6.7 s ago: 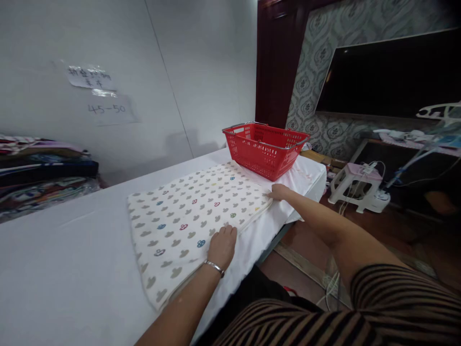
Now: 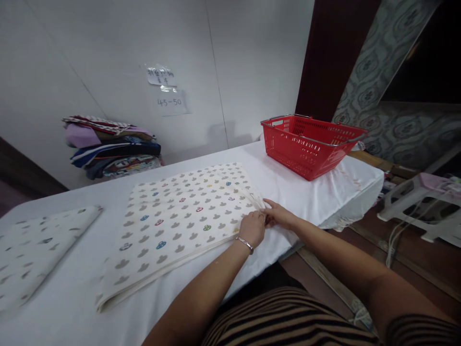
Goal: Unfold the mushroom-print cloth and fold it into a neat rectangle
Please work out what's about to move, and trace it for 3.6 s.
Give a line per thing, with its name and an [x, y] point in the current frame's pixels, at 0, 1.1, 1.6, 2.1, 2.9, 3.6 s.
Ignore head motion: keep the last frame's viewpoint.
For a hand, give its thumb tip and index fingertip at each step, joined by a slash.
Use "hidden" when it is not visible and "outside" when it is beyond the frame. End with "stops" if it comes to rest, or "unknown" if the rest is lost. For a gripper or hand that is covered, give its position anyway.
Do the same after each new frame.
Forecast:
cream mushroom-print cloth: [183, 213] [204, 208] [201, 211] stops
left hand: [262, 223]/[263, 218] [137, 289]/[144, 278] [116, 309]/[121, 290] [96, 315]/[100, 304] [103, 319]/[114, 297] [99, 328]/[123, 306]
right hand: [261, 211]/[263, 200] [265, 216]/[265, 203] stops

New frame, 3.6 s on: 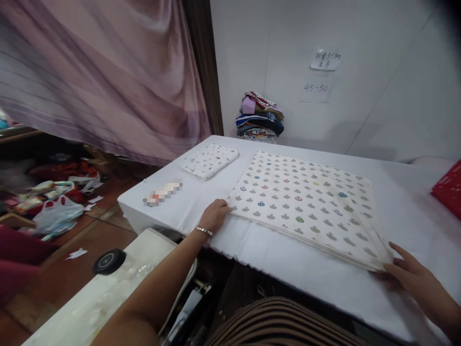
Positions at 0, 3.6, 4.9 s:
cream mushroom-print cloth: [304, 198] [289, 185] [291, 189]
left hand: [224, 212]/[234, 212] [340, 226]/[345, 223] [361, 211]/[350, 209]
right hand: [379, 260]/[387, 242] [332, 163]/[335, 162] [356, 174]/[360, 169]

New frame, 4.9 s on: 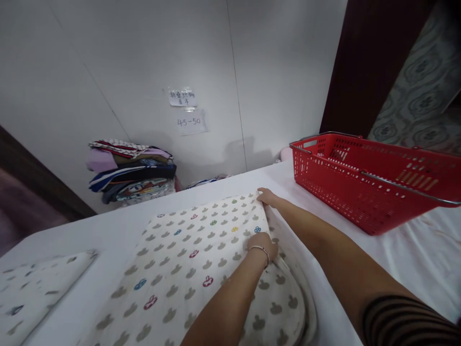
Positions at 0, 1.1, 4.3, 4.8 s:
cream mushroom-print cloth: [205, 264] [210, 261] [205, 253] [189, 264]
left hand: [275, 246]/[267, 244] [287, 253]/[287, 255] unknown
right hand: [256, 199]/[257, 190] [262, 197]/[262, 189] [251, 203]/[257, 194] [281, 260]/[284, 241]

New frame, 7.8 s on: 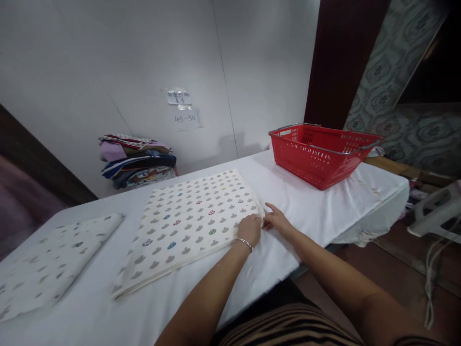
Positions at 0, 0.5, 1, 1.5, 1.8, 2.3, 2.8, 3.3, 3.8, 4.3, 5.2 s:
cream mushroom-print cloth: [192, 217] [191, 219] [193, 220] [202, 215] stops
left hand: [259, 224]/[260, 224] [259, 226]/[262, 223] [260, 228]/[263, 222] [266, 234]/[268, 230] [247, 251]/[247, 243] [197, 260]/[200, 255] [198, 256]/[202, 256] [200, 259]/[202, 256] [201, 258]/[202, 255] [201, 255]/[203, 253] [196, 257]/[199, 255]
right hand: [264, 219]/[266, 204] [264, 218]/[265, 204] [254, 205]/[257, 192] [254, 212]/[249, 205] [260, 225]/[256, 222] [234, 244]/[230, 243] [233, 243]/[231, 245] [234, 242]/[230, 244] [233, 241]/[231, 243] [231, 235]/[228, 237] [236, 242]/[230, 243]

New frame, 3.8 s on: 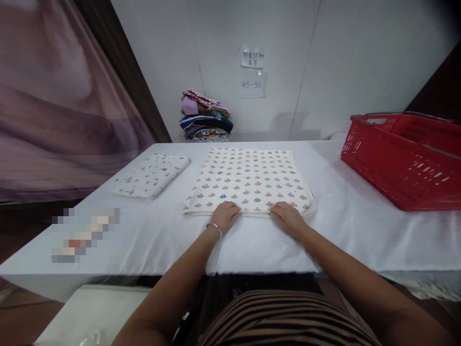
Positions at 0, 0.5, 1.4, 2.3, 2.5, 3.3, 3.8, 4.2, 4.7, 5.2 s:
cream mushroom-print cloth: [249, 178] [249, 178] [250, 178] [250, 176] [249, 178] [250, 178] [249, 181] [249, 179] [250, 183] [254, 186]
left hand: [241, 213]/[242, 211] [242, 211]/[243, 210] [238, 211]/[239, 210] [235, 201]/[237, 201] [236, 206]/[236, 209] [233, 206]/[236, 208] [231, 213]/[239, 213] [231, 215]/[240, 210] [223, 216]/[228, 214] [181, 219]/[184, 211]
right hand: [273, 213]/[269, 214] [273, 207]/[268, 208] [275, 215]/[267, 213] [275, 203]/[269, 201] [272, 212]/[267, 210] [275, 207]/[273, 209] [278, 213]/[273, 216] [268, 215]/[259, 212] [243, 214]/[238, 214] [243, 215]/[238, 215]

